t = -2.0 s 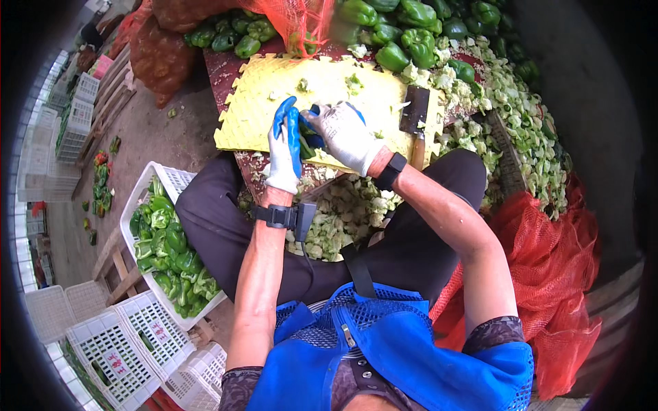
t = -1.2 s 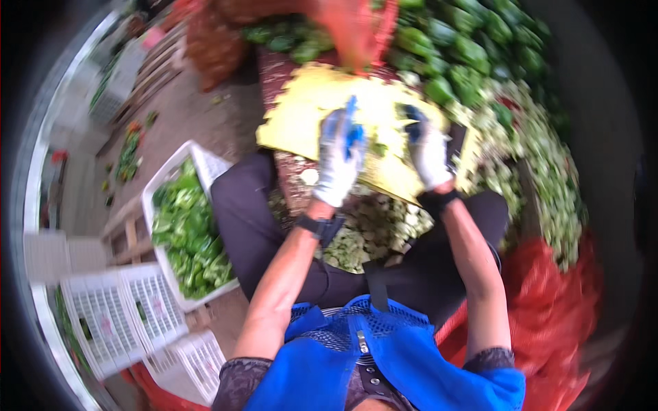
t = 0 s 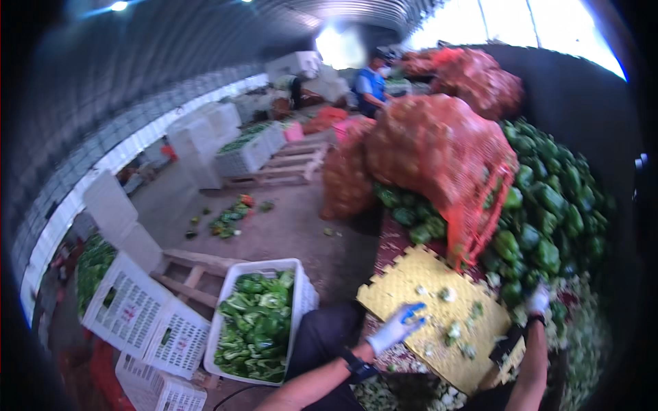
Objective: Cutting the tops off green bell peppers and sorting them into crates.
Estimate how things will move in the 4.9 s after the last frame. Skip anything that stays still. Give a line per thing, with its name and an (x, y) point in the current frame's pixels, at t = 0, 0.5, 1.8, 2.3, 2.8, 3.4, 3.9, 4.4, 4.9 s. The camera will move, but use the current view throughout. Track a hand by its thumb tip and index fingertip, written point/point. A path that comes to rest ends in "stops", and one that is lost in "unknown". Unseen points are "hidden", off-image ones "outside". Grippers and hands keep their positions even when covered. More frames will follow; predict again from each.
cleaver with wooden handle: (506, 345) (506, 345) (506, 339) (466, 298) (449, 307) (454, 322) (444, 333) (483, 339) (483, 339)
green bell pepper: (535, 281) (518, 290) (462, 301) (451, 310) (447, 314) (441, 321) (438, 320) (454, 329) (450, 330)
left hand: (422, 321)/(423, 305) (459, 345)/(465, 324) (465, 321)/(443, 283) (448, 332)/(434, 292) (445, 336)/(435, 300) (438, 338)/(437, 304) (437, 336)/(445, 302) (457, 332)/(460, 317) (439, 311)/(451, 300)
right hand: (526, 293)/(541, 275) (521, 304)/(522, 292) (499, 355)/(505, 341) (475, 324)/(483, 308) (460, 322)/(463, 322) (460, 343)/(467, 335) (456, 340)/(446, 323) (451, 353)/(451, 335) (479, 333)/(491, 314)

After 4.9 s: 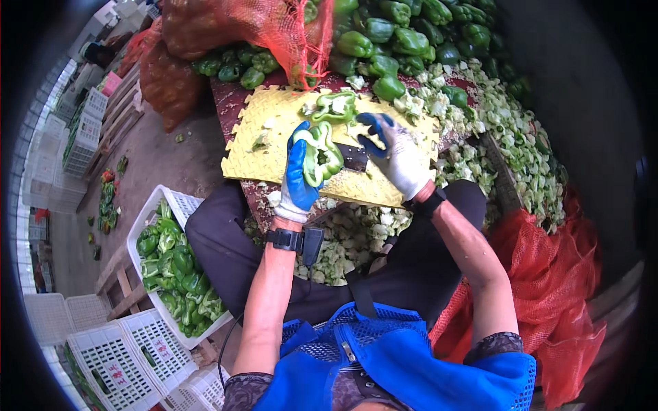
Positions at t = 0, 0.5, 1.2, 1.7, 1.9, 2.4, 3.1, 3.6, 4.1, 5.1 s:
green bell pepper: (321, 154) (322, 142) (320, 141) (147, 206) (161, 222) hidden hidden hidden hidden hidden
green pepper half: (335, 107) (335, 107) (335, 107) (335, 107) (335, 107) (335, 107) (313, 125) (319, 147) (316, 158) (327, 151)
left hand: (299, 141)/(310, 124) (329, 145)/(315, 120) (342, 145)/(319, 118) (155, 197)/(139, 205) (171, 219)/(156, 224) (138, 179)/(141, 164) (293, 123)/(310, 115) (320, 140)/(312, 123) (315, 144)/(317, 131) (314, 125)/(316, 115)
right hand: (365, 144)/(365, 118) (341, 160)/(348, 130) (382, 146)/(375, 121) (389, 148)/(376, 130) (370, 154)/(359, 139) (355, 106)/(359, 87) (330, 126)/(330, 126) (326, 175)/(315, 154) (330, 183)/(323, 160) (335, 141)/(332, 115)

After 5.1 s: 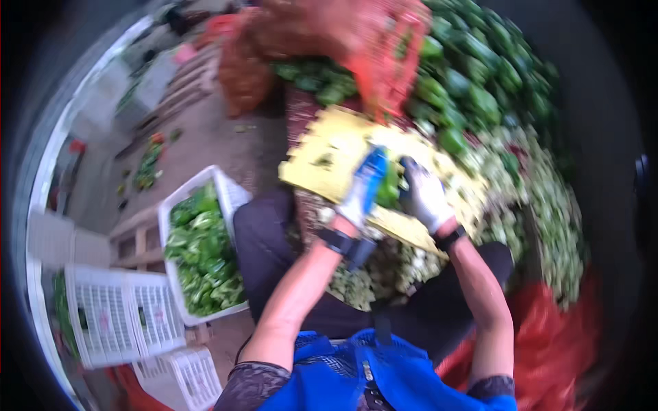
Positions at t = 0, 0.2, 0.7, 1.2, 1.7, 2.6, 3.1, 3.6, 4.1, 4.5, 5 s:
cleaver with wooden handle: (403, 196) (403, 196) (403, 196) (403, 196) (403, 196) (400, 170) (500, 122) (414, 161) (398, 168) (424, 154) (558, 185)
green pepper half: (389, 185) (372, 197) (193, 192) hidden hidden hidden hidden hidden hidden hidden hidden
green bell pepper: (452, 142) (452, 142) (452, 142) (452, 142) (427, 133) (324, 156) (409, 180) (396, 175) (395, 177) (392, 170) (423, 154)
left hand: (383, 158)/(385, 148) (369, 169)/(378, 163) (186, 170)/(187, 165) (200, 183)/(196, 176) (311, 153)/(315, 134) (318, 141)/(319, 141) (411, 172)/(402, 159) (391, 172)/(381, 166) (383, 178)/(377, 168) (378, 171)/(371, 162) (498, 164)/(501, 144)
right hand: (398, 177)/(402, 153) (391, 194)/(388, 172) (428, 176)/(425, 158) (458, 149)/(468, 135) (424, 148)/(437, 125) (431, 185)/(424, 176) (494, 162)/(498, 157) (434, 195)/(444, 188) (420, 193)/(423, 187) (429, 192)/(436, 188) (532, 201)/(531, 205)

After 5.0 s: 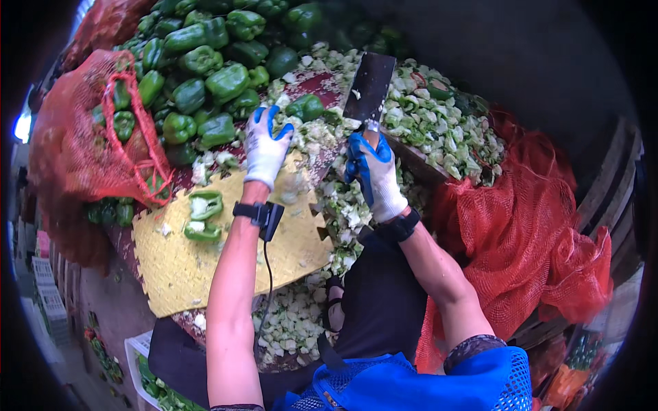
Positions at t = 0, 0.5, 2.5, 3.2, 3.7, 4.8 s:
cleaver with wooden handle: (369, 95) (360, 92) (262, 142) (261, 138) (193, 258) (210, 255)
dark green pepper piece: (304, 107) (292, 98) (238, 220) stops
green bell pepper: (216, 130) (216, 130) (216, 130) (191, 167) (197, 272) (202, 273)
left hand: (292, 129)/(277, 107) (303, 111)/(289, 90) (214, 158)/(199, 139) (206, 176)/(175, 153) (194, 266)/(180, 266) (203, 259)/(189, 259)
right hand: (355, 137)/(357, 140) (348, 146)/(352, 145) (276, 187)/(282, 181) (277, 187)/(283, 181) (229, 274)/(236, 259) (245, 266)/(244, 254)

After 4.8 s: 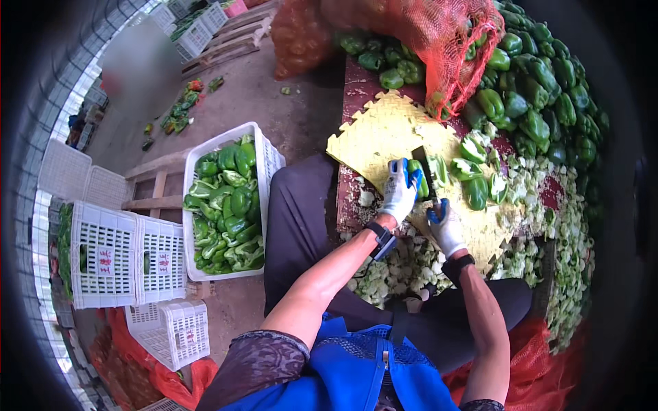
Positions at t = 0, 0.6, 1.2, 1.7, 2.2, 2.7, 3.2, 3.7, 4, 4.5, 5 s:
cleaver with wooden handle: (425, 177) (543, 175) (536, 167) (453, 167) (436, 207) (524, 164) (533, 165) (455, 158) (444, 165) (427, 168) (406, 161)
green bell pepper: (416, 179) (457, 153) (457, 153) (457, 153) (457, 153) hidden hidden hidden hidden hidden hidden
green bell pepper: (489, 104) (496, 103) (487, 108) (444, 183) (454, 186) (468, 158) stops
green bell pepper: (473, 114) (473, 114) (473, 114) (473, 114) (473, 114) (473, 114) (481, 101) (415, 169) (413, 169) (409, 170) (397, 172)
left hand: (420, 173)/(410, 160) (486, 118)/(485, 91) (462, 110)/(461, 93) (429, 200)/(421, 162) (430, 201)/(418, 168) (464, 134)/(467, 109) (473, 114)/(479, 90) (418, 188)/(408, 156) (420, 187)/(404, 153) (416, 188)/(396, 152) (400, 183)/(387, 161)
right hand: (434, 211)/(442, 205) (529, 203)/(526, 206) (520, 200)/(521, 202) (459, 212)/(471, 208) (442, 219)/(447, 213) (506, 198)/(508, 196) (517, 199)/(517, 202) (459, 205)/(469, 201) (450, 210)/(461, 206) (445, 204)/(454, 195) (425, 189)/(430, 182)

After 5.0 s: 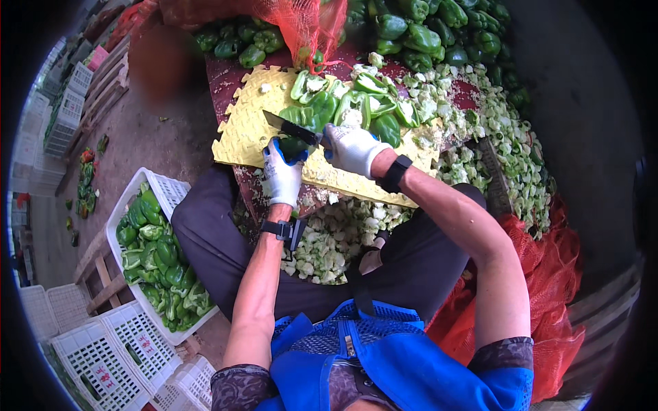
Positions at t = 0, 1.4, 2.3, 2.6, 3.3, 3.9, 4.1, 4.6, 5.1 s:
cleaver with wooden handle: (295, 130) (455, 89) (405, 94) (380, 141) (381, 103) (488, 104) (487, 101) (479, 93) (483, 98)
green bell pepper: (292, 146) (301, 185) (301, 185) (301, 185) hidden hidden hidden hidden hidden
green bell pepper: hidden (371, 28) (363, 145) (359, 153) (320, 121) hidden hidden hidden hidden
large green bell pepper: (423, 38) (423, 38) (423, 38) (423, 38) (423, 38) (424, 37) (422, 39) (395, 71) (413, 74)
left hand: (302, 154)/(279, 138) (371, 44)/(374, 15) (369, 156)/(352, 133) (367, 166)/(348, 143) (335, 131)/(316, 107) (421, 45)/(429, 25) (417, 51)/(419, 25) (389, 67)/(377, 47) (420, 80)/(409, 52)
right hand: (327, 150)/(329, 140) (443, 127)/(444, 130) (416, 144)/(426, 140) (408, 185)/(416, 172) (394, 149)/(400, 138) (475, 137)/(471, 140) (473, 133)/(470, 137) (465, 126)/(463, 132) (468, 133)/(466, 135)

